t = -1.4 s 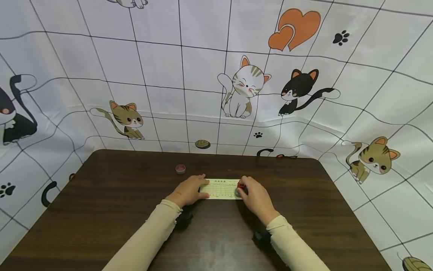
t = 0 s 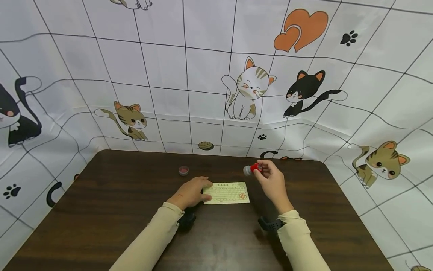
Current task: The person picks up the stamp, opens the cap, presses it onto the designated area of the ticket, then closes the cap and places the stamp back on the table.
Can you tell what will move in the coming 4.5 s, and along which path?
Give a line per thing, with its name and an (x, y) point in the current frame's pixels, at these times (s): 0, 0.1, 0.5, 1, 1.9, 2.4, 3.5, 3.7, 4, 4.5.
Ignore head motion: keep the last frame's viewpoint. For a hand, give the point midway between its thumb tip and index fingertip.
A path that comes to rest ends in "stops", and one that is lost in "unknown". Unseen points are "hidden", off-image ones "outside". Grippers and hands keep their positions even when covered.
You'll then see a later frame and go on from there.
round grey stamp cap: (183, 171) (183, 171) (183, 171) (183, 171) (183, 171) (185, 172) (187, 175) (186, 174) (187, 173) (191, 167)
left hand: (210, 191) (210, 191) (210, 189) (210, 186) (182, 167) (185, 169) (187, 175) (186, 174) (187, 173) (192, 168)

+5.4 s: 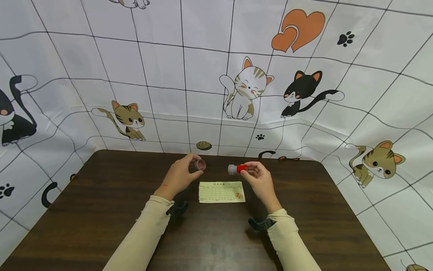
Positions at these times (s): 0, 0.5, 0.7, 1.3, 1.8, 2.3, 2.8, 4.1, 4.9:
red and grey stamp: (237, 169) (239, 168) (236, 168) (233, 170) (230, 172) (227, 174) (226, 175) (251, 170) (264, 163)
round grey stamp cap: (200, 164) (205, 162) (207, 164) (209, 167) (213, 171) (216, 173) (218, 174) (243, 171) (259, 167)
left hand: (200, 166) (206, 162) (208, 164) (210, 167) (213, 172) (215, 174) (217, 175) (209, 188) (210, 193)
right hand: (241, 168) (241, 169) (239, 170) (235, 172) (233, 174) (230, 176) (229, 176) (252, 168) (263, 160)

